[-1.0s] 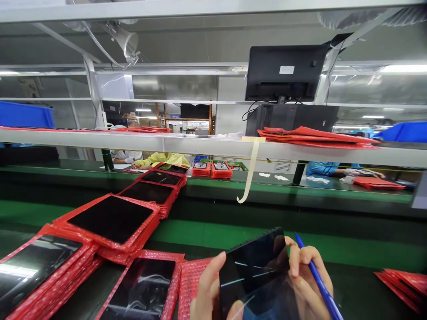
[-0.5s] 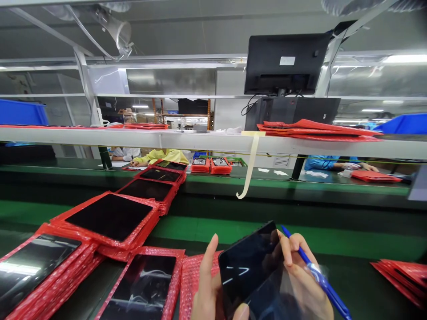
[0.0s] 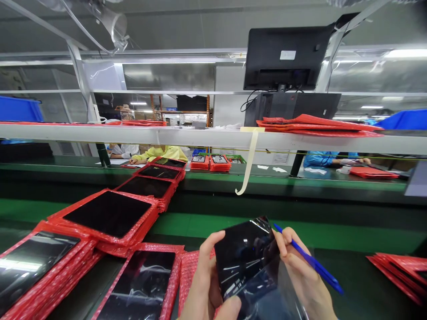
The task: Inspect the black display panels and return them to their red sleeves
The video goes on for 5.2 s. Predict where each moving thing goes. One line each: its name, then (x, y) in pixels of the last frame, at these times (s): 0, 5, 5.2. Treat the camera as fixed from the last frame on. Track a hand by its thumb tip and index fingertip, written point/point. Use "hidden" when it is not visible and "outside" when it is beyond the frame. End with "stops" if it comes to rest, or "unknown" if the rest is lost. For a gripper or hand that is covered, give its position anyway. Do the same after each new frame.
blue pen: (308, 259) hidden outside
black display panel: (257, 276) outside outside
left hand: (238, 287)/(220, 233) (122, 282)/(123, 277) (123, 288)/(123, 275)

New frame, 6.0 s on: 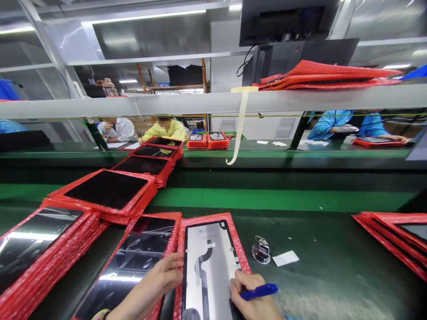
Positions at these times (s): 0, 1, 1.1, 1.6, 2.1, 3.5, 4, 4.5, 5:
blue pen: (258, 292) (312, 260) (309, 251) (300, 233) (333, 253) (316, 245) (305, 243) (317, 238) (294, 237)
black display panel: (210, 271) (215, 233) (216, 229) (223, 213) (239, 211) (231, 208) (230, 208) (233, 207) (222, 216)
left hand: (182, 271)/(183, 255) (198, 213)/(192, 195) (198, 209)/(192, 191) (202, 200)/(185, 178) (228, 248)/(199, 188) unknown
right hand: (230, 285)/(244, 295) (282, 214)/(265, 212) (275, 211)/(260, 209) (261, 214)/(259, 201) (278, 218)/(278, 201) (273, 230)/(270, 204) (263, 210)/(259, 212) (274, 206)/(268, 204) (252, 206)/(256, 224)

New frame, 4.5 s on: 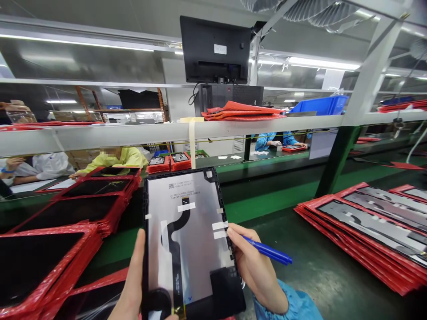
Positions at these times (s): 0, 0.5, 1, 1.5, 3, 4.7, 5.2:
blue pen: (266, 250) (250, 255) (242, 254) (237, 264) (250, 271) (245, 299) (270, 297)
black display panel: (190, 244) (182, 257) (174, 254) (172, 260) (192, 252) (143, 261) (144, 273)
left hand: (166, 262)/(139, 226) (156, 252)/(135, 228) (147, 250)/(145, 234) (137, 243)/(142, 251) (156, 282)/(164, 284) unknown
right hand: (228, 228)/(226, 226) (211, 234)/(218, 252) (206, 232)/(204, 238) (201, 237)/(204, 247) (227, 261)/(216, 231) (202, 300)/(189, 286) (216, 269)/(211, 288)

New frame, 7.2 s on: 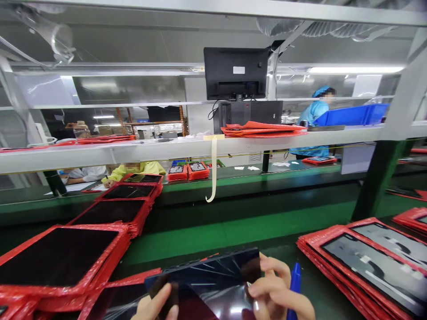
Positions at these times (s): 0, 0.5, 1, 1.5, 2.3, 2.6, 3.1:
blue pen: (294, 292) (272, 259) (268, 260) (268, 250) (282, 256) (268, 246) (250, 257)
black display panel: (208, 292) (219, 283) (205, 288) (211, 292) (215, 292) (217, 294) (208, 310)
right hand: (259, 291)/(271, 300) (250, 248)/(258, 244) (241, 244)/(248, 237) (245, 237)/(251, 230) (252, 240)/(257, 235) (245, 237)/(250, 229) (232, 246)/(233, 233)

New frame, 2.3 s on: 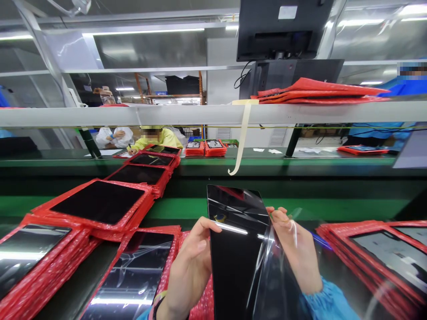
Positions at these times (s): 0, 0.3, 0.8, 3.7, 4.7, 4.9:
blue pen: (316, 238) (297, 226) (275, 233) outside (272, 316) (278, 312)
black display panel: (250, 258) (249, 259) (233, 269) hidden (127, 293) (127, 293)
left hand: (209, 238)/(217, 233) (207, 231)/(212, 204) (210, 247)/(195, 218) unknown
right hand: (280, 218)/(286, 214) (271, 214)/(277, 207) (255, 219)/(256, 208) (236, 308)/outside (239, 299)/(246, 313) (248, 293)/(250, 311)

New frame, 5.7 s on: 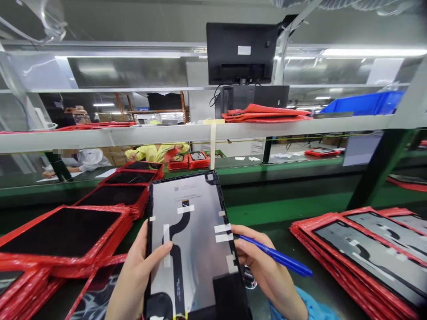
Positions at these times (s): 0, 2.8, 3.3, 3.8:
blue pen: (274, 254) (247, 283) (278, 279) (274, 286)
black display panel: (192, 249) (174, 237) (170, 249) (183, 255)
right hand: (239, 239)/(231, 229) (220, 291)/(213, 235) (236, 262)/(231, 261) (229, 265)/(223, 259)

